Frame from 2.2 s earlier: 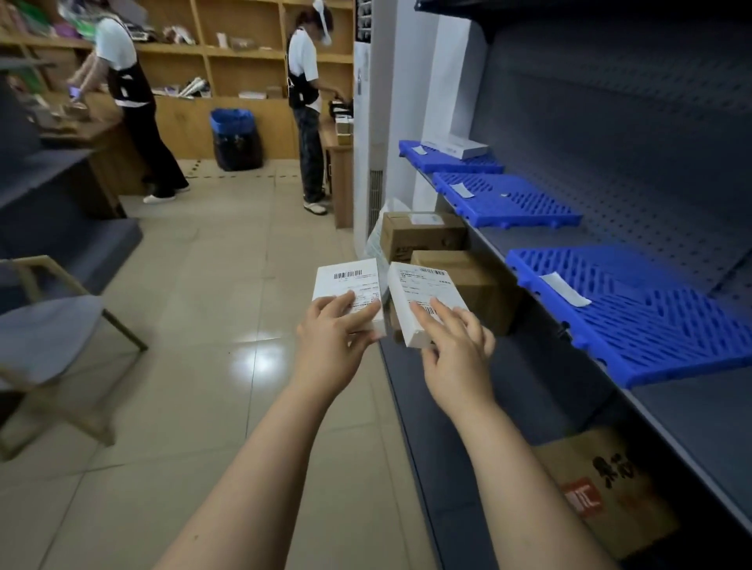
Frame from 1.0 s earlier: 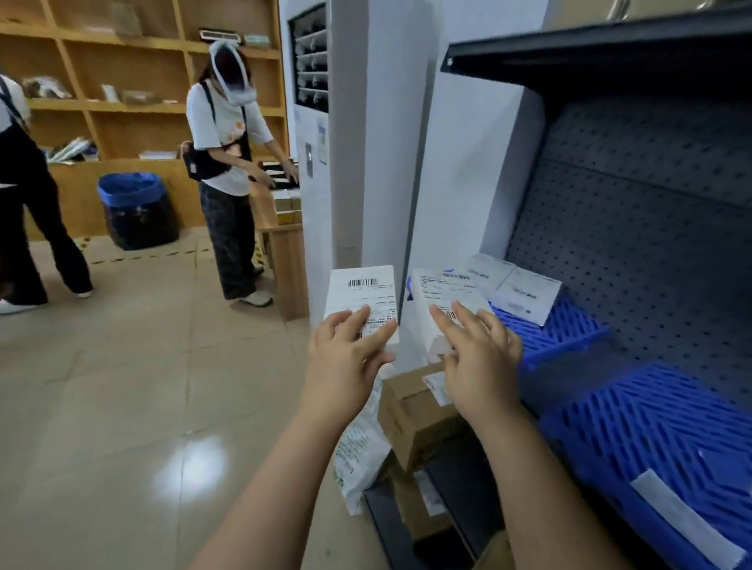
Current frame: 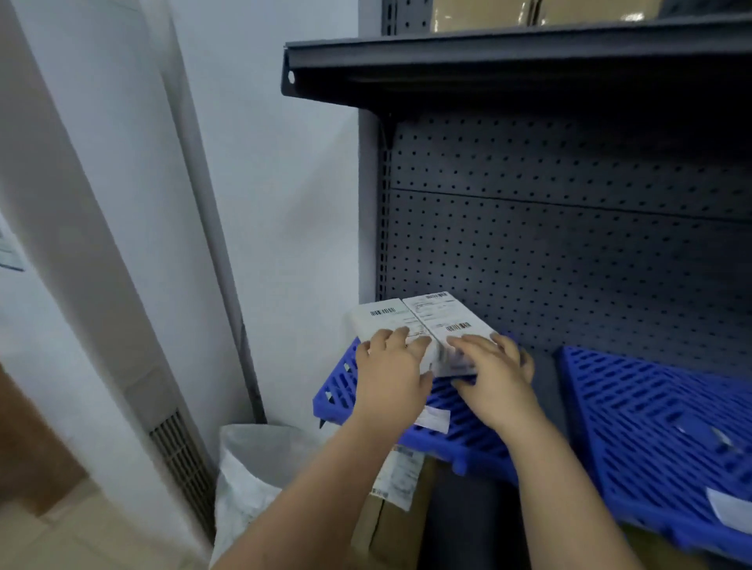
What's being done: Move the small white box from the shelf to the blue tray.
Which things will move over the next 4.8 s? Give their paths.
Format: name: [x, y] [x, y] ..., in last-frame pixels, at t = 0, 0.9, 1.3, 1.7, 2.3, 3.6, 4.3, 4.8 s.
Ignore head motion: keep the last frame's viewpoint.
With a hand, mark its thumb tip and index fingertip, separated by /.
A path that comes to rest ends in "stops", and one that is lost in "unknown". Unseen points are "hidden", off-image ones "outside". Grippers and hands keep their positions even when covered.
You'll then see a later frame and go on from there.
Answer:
small white box with barcode label: [391, 328] [458, 348] stops
left hand: [429, 370]/[425, 335] outside unknown
right hand: [457, 374]/[449, 330] outside unknown

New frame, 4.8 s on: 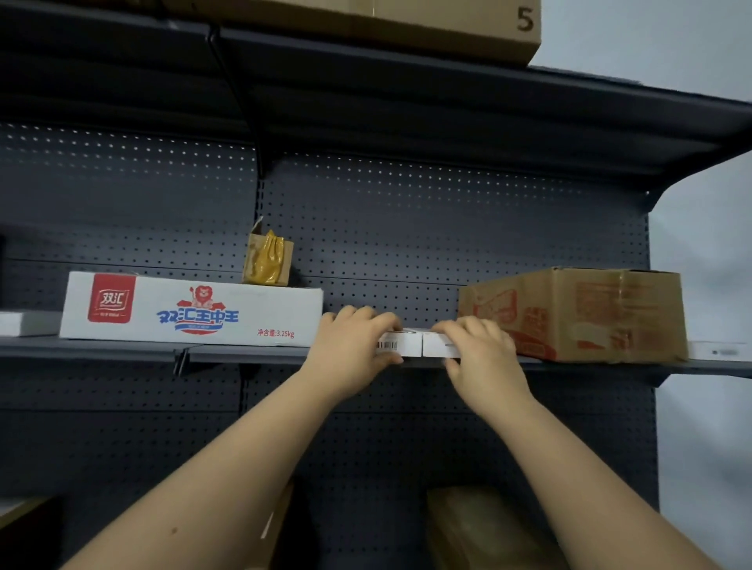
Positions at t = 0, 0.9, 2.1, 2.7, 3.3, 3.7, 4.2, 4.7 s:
small white box with barcode label: [397, 343] outside hidden hidden hidden hidden outside outside
small white box with barcode label: [443, 344] outside hidden hidden hidden hidden outside outside
left hand: [404, 351]/[399, 324] outside unknown
right hand: [443, 356]/[434, 324] outside unknown

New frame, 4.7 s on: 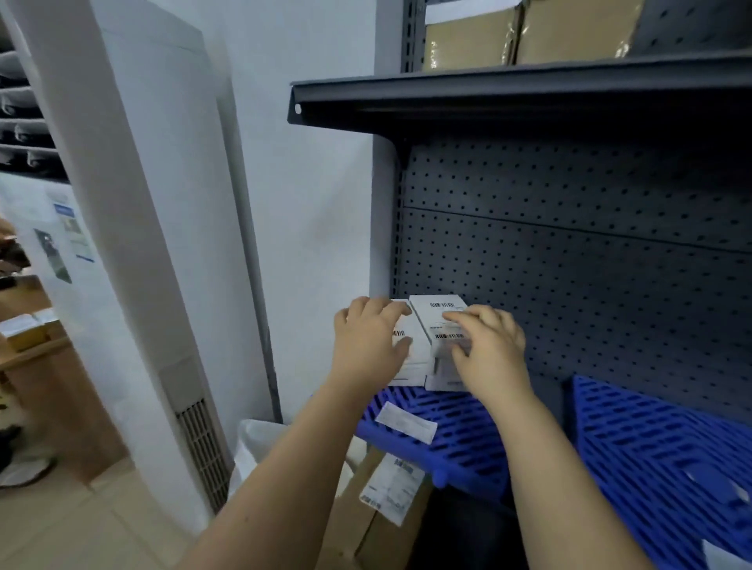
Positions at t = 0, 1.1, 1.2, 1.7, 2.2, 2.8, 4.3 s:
small white box with barcode label: [399, 333] [423, 349] stops

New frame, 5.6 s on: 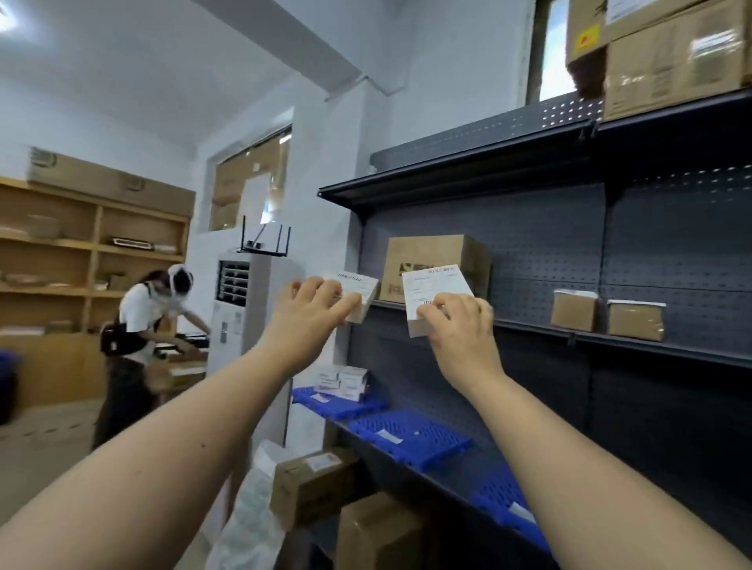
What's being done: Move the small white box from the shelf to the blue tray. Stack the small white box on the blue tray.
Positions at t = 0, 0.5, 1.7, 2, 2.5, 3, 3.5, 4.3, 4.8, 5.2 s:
small white box with barcode label: [356, 294] [247, 402] [214, 384] [245, 358] [315, 350] [328, 355] [320, 357] [320, 357] hidden hidden
small white box with barcode label: [437, 296] [312, 404] [248, 394] [288, 375] [357, 365] [363, 373] [371, 373] [371, 373] [371, 373] hidden
left hand: [319, 329]/[346, 295] [242, 423]/[250, 398] [204, 388]/[208, 380] [238, 369]/[241, 358] [308, 357]/[313, 352] [327, 359]/[329, 356] [296, 378]/[298, 375] [276, 427]/[289, 420] [285, 504]/[308, 498] outside
right hand: [442, 343]/[426, 316] [311, 427]/[302, 412] [242, 390]/[245, 379] [270, 376]/[271, 366] [334, 364]/[335, 353] [340, 360]/[344, 355] [307, 378]/[309, 373] [283, 439]/[293, 430] [273, 535]/[294, 523] outside

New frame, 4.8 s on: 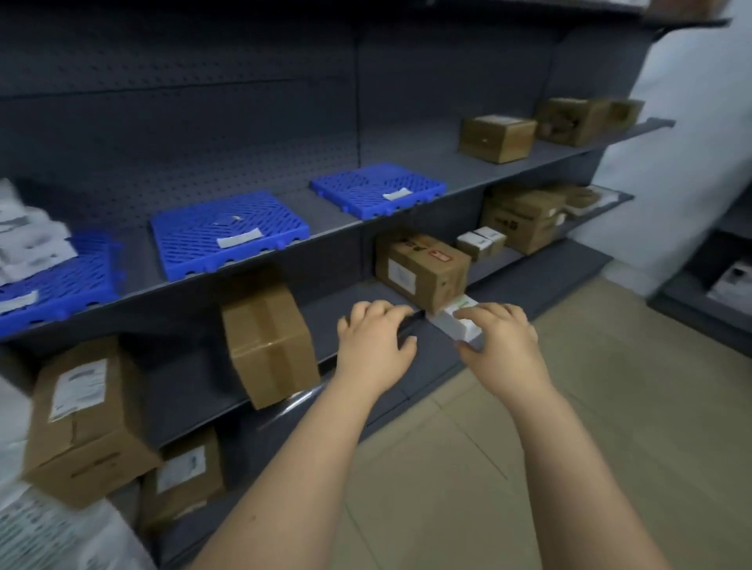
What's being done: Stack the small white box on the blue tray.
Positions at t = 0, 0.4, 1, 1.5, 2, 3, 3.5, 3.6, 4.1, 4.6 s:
small white box with barcode label: hidden hidden hidden hidden hidden hidden [732, 8] [732, 8] [724, 10] [716, 11]
left hand: [413, 331]/[412, 303] [596, 320]/[589, 295] [616, 199]/[612, 183] [673, 117]/[672, 102] outside [744, 31]/[747, 20] [740, 29]/[740, 18] [741, 26]/[742, 15] [732, 13]/[731, 6] [718, 6]/[710, 0]
right hand: [459, 342]/[456, 315] [627, 332]/[620, 305] [656, 216]/[655, 197] [703, 131]/[706, 115] outside outside outside outside [747, 18]/[745, 11] [721, 8]/[719, 0]

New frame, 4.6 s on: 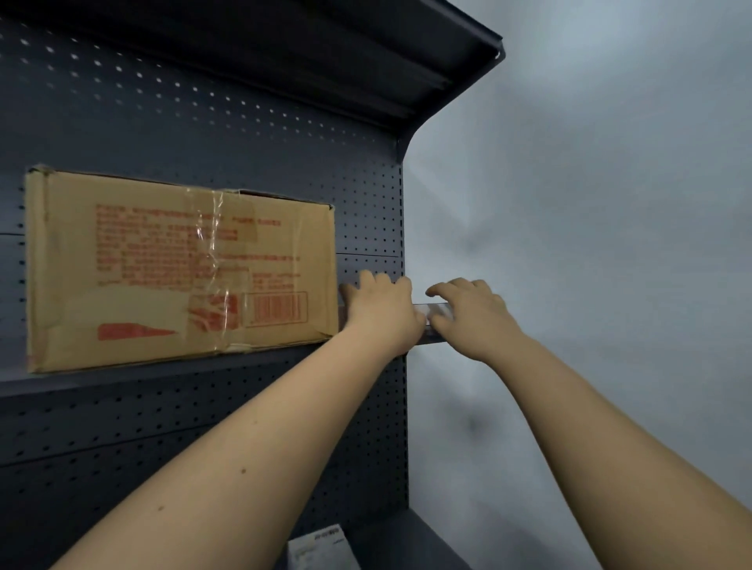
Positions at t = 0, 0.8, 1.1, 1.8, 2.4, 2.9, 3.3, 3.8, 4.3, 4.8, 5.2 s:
small white box with barcode label: [381, 318] [414, 319] [434, 298] [250, 107] hidden hidden hidden hidden hidden hidden hidden
small white box with barcode label: [435, 314] [454, 318] [486, 282] [384, 142] outside hidden hidden hidden hidden hidden hidden
left hand: [416, 305]/[397, 287] [422, 323]/[409, 296] [424, 310]/[428, 277] [267, 180]/[270, 136] unknown
right hand: [433, 308]/[428, 288] [464, 333]/[450, 302] [504, 313]/[493, 277] [400, 208]/[396, 155] unknown

